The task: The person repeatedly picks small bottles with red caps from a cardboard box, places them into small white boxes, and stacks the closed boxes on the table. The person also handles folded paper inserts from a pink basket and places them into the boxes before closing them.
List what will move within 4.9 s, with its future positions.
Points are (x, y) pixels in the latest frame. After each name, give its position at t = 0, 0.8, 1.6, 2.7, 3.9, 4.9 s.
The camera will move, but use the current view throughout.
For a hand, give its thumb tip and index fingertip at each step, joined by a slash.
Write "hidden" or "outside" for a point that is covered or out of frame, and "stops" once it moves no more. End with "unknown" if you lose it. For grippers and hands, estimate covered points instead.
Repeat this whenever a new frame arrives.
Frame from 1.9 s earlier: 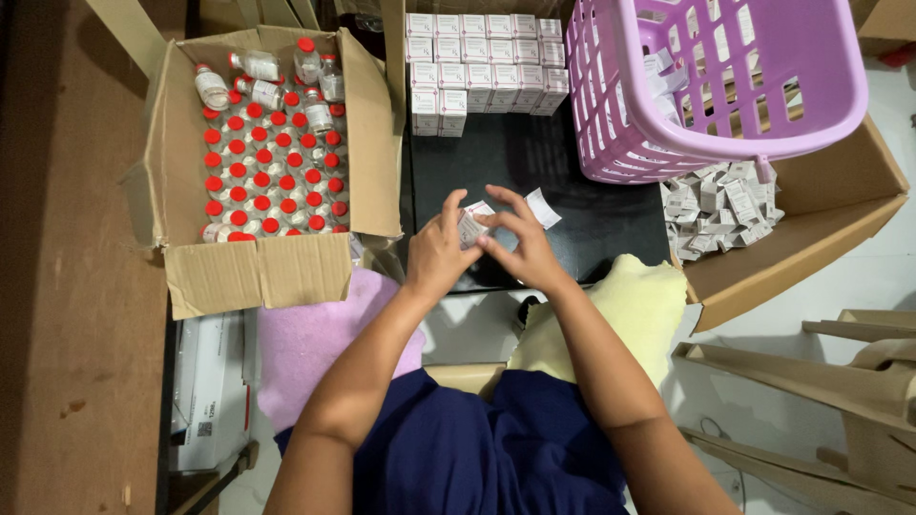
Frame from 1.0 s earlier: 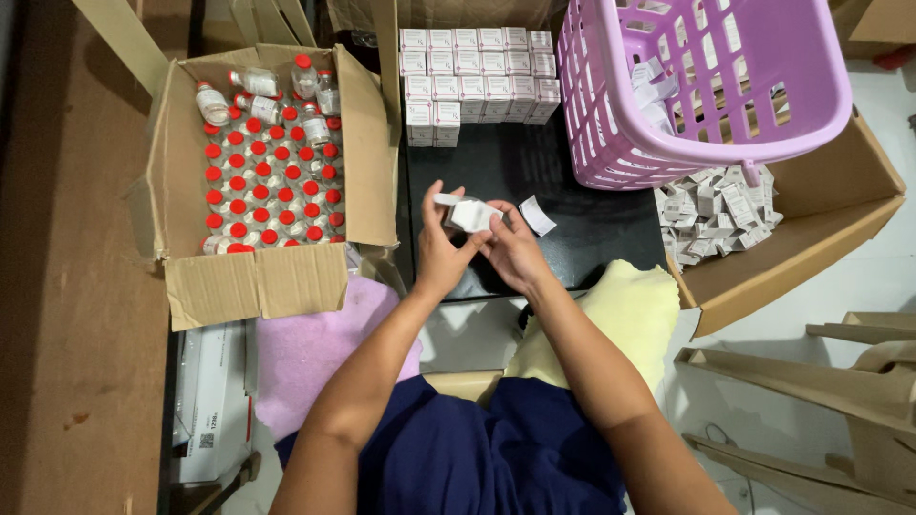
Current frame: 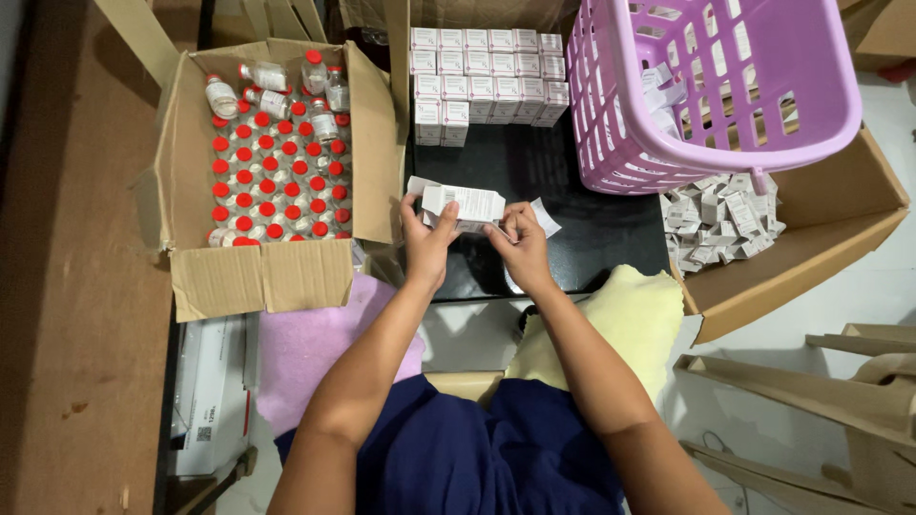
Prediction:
small white carton: (462, 206) (484, 228) (491, 232) (470, 178) stops
folded paper insert: (545, 219) (545, 219) (545, 219) (480, 217) (526, 235) (515, 233)
red-capped glass vial: (322, 122) (322, 122) (322, 122) (300, 98) (555, 226) (520, 228)
left hand: (449, 206)/(424, 191) (490, 246)/(482, 213) (495, 265)/(486, 201) (327, 95)/(304, 81) (495, 234)/(505, 217) (495, 256)/(499, 213)
right hand: (484, 229)/(510, 238) (505, 215)/(507, 203) (514, 207)/(503, 206) (485, 215)/(487, 207) (538, 240)/(548, 210) (504, 246)/(521, 212)

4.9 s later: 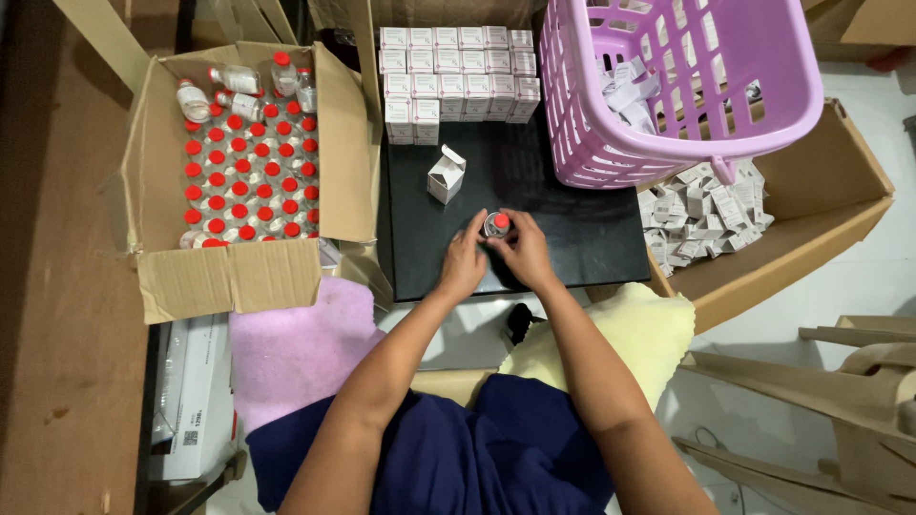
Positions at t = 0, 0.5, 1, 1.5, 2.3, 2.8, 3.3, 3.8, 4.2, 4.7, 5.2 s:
small white carton: (445, 176) (445, 176) (446, 172) (471, 214) (485, 209) (485, 215) (485, 213) (481, 209) (476, 200) stops
folded paper insert: (487, 229) (488, 224) (484, 224) (481, 184) (481, 221) (483, 218) (483, 216) (481, 209) hidden hidden hidden
red-capped glass vial: (498, 225) (498, 221) (496, 219) (497, 183) (487, 222) (492, 220) (491, 217) (488, 209) (480, 196) stops
left hand: (478, 253)/(480, 210) (483, 262)/(468, 207) (456, 188)/(430, 159) (473, 231)/(471, 200) (476, 229)/(486, 192) (475, 231)/(485, 190) (476, 229)/(485, 189) (475, 217)/(480, 182) (480, 196)/(472, 176) (477, 198)/(475, 193) (468, 199)/(465, 200)
right hand: (485, 243)/(502, 209) (489, 233)/(505, 206) (486, 230)/(500, 201) (487, 201)/(499, 166) (495, 238)/(485, 205) (492, 230)/(490, 203) (499, 222)/(486, 199) (491, 223)/(488, 196) (484, 210)/(481, 187) (484, 207)/(481, 190) (498, 204)/(496, 190)

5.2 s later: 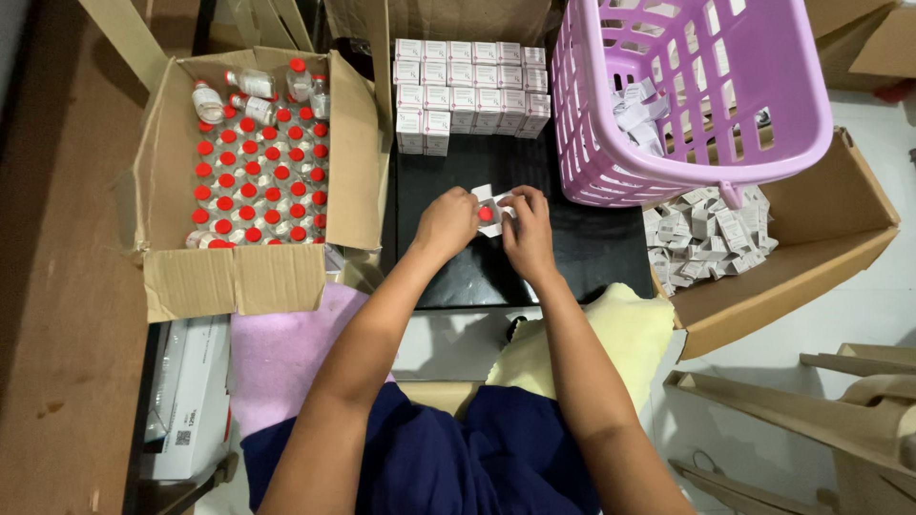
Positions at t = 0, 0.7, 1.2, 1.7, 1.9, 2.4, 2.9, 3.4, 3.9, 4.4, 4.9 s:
small white carton: (488, 213) (491, 211) (482, 214) (483, 212) (494, 197) (466, 125) (463, 144) stops
small white carton: hidden hidden hidden hidden hidden hidden hidden hidden hidden (692, 258) (514, 276)
left hand: (475, 211)/(471, 212) (470, 240)/(486, 216) (486, 219)/(473, 198) (483, 237)/(471, 201) (459, 198)/(456, 158) (432, 167)/(434, 122) (552, 237)/(574, 203) (679, 272)/(685, 262) (674, 275)/(678, 262) (671, 300)/(700, 242) (508, 299)/(503, 255)
right hand: (504, 217)/(503, 203) (509, 208)/(510, 194) (491, 213)/(497, 202) (482, 228)/(485, 215) (499, 210)/(500, 185) (475, 139)/(470, 134) (599, 235)/(592, 212) (691, 239)/(695, 237) (624, 217)/(626, 212) (730, 299)/(723, 297) (552, 258)/(539, 248)

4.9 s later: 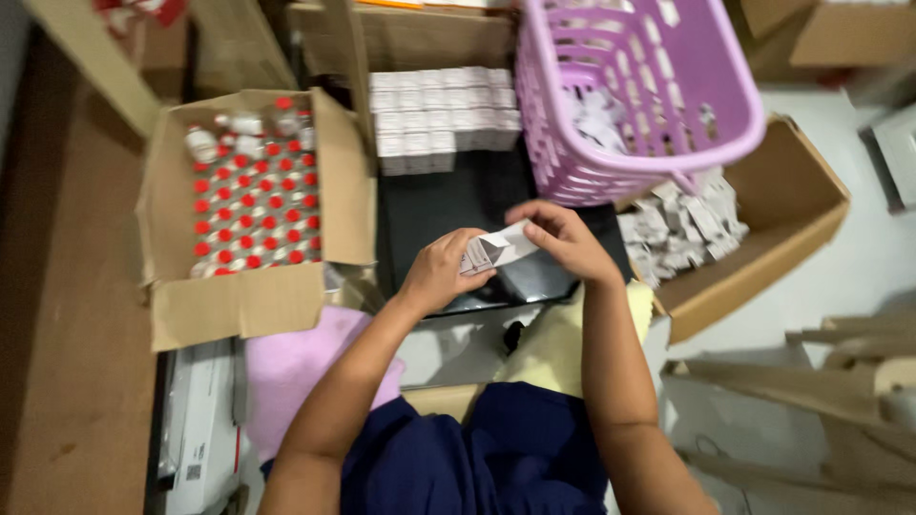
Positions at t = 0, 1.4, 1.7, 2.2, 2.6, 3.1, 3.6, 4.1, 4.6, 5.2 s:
small white carton: (494, 250) (461, 251) (451, 241) (482, 227) (450, 232) (429, 238) (432, 238) (425, 233) (426, 238) (428, 241)
left hand: (491, 273)/(482, 234) (477, 268)/(455, 224) (465, 260)/(439, 213) (461, 276)/(443, 202) (460, 238)/(438, 211) (448, 249)/(413, 220) (445, 252)/(417, 221) (435, 256)/(408, 223) (439, 255)/(411, 223) (443, 249)/(418, 226)
right hand: (524, 228)/(513, 223) (474, 239)/(478, 234) (459, 251)/(455, 236) (505, 213)/(498, 214) (470, 239)/(462, 237) (442, 247)/(435, 230) (445, 249)/(443, 239) (442, 246)/(438, 220) (438, 246)/(439, 235) (446, 244)/(439, 237)

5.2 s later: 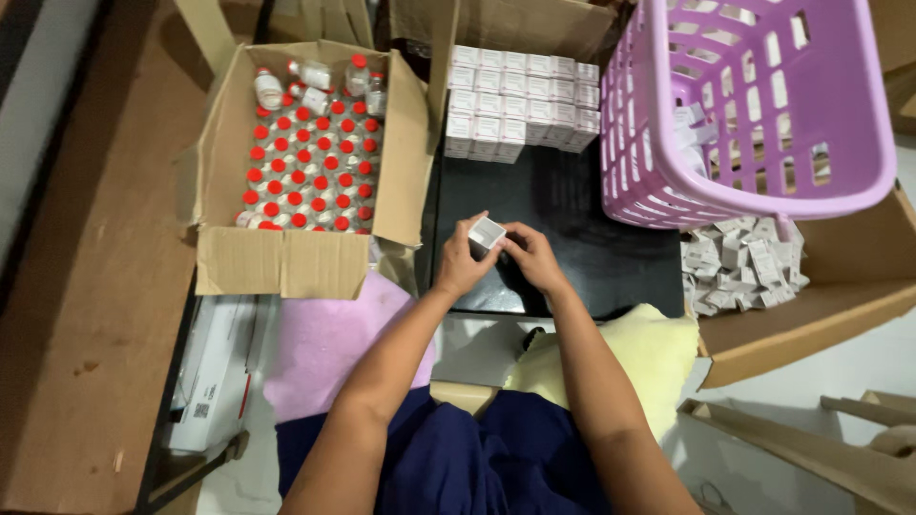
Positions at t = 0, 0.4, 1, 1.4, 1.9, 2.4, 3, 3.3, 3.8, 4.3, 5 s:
small white carton: (485, 235) (491, 197) (485, 178) stops
folded paper insert: hidden hidden hidden hidden hidden hidden (721, 187) (599, 207) (513, 212) (504, 224) (509, 236)
red-capped glass vial: (356, 76) (356, 76) (356, 76) (356, 76) (356, 76) (356, 76) (356, 76) (356, 76) (356, 76) (355, 65) (561, 238)
pink plastic basket: (741, 107) (741, 107) (741, 107) (762, 126) (760, 155) (774, 161) (741, 124) (745, 149) stops
left hand: (497, 245)/(478, 217) (502, 204)/(481, 177) (503, 188)/(471, 154) (593, 197)/(555, 147) (623, 226)/(614, 165) (617, 234)/(612, 175) (666, 157)/(644, 95) (566, 166)/(556, 134) (361, 73)/(354, 56) (345, 63)/(355, 48) (553, 238)/(559, 224)
right hand: (500, 241)/(494, 232) (506, 252)/(506, 218) (621, 207)/(644, 186) (659, 218)/(687, 207) (638, 228)/(646, 216) (668, 185)/(659, 170) (746, 196)/(769, 173) (617, 219)/(623, 209) (497, 232)/(505, 220) (511, 227)/(517, 215) (537, 249)/(559, 223)

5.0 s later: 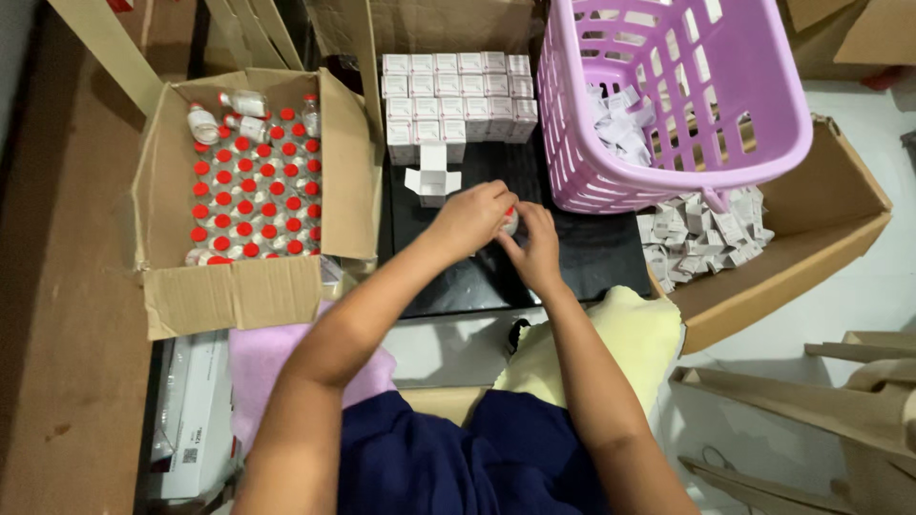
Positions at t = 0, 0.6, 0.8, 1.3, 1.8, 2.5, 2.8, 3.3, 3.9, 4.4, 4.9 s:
small white carton: (432, 179) (432, 179) (432, 179) (432, 179) (432, 179) (432, 179) (432, 179) (432, 179) (422, 181) (451, 214) (436, 212)
folded paper insert: (470, 225) (476, 233) (476, 235) (496, 246) (491, 237) (522, 224) (543, 221) (547, 213) (538, 214) (510, 209) (503, 214)
red-capped glass vial: (508, 219) (511, 236) (509, 239) (506, 239) (505, 234) (537, 220) (558, 218) (566, 214) (558, 217) (533, 217) (523, 220)
left hand: (508, 221)/(512, 206) (474, 243)/(470, 211) (472, 238)/(464, 209) (492, 233)/(510, 191) (492, 245)/(485, 206) (519, 249)/(516, 210) (532, 248)/(535, 203) (528, 247)/(532, 201) (450, 195)/(391, 175) (465, 229)/(438, 205) (466, 222)/(444, 211)
right hand: (496, 234)/(513, 205) (507, 249)/(507, 218) (505, 253)/(502, 223) (502, 256)/(510, 210) (498, 248)/(508, 219) (522, 230)/(541, 217) (543, 226)/(565, 218) (547, 224)/(587, 208) (533, 216)/(573, 211) (517, 226)/(533, 203) (510, 230)/(524, 202)

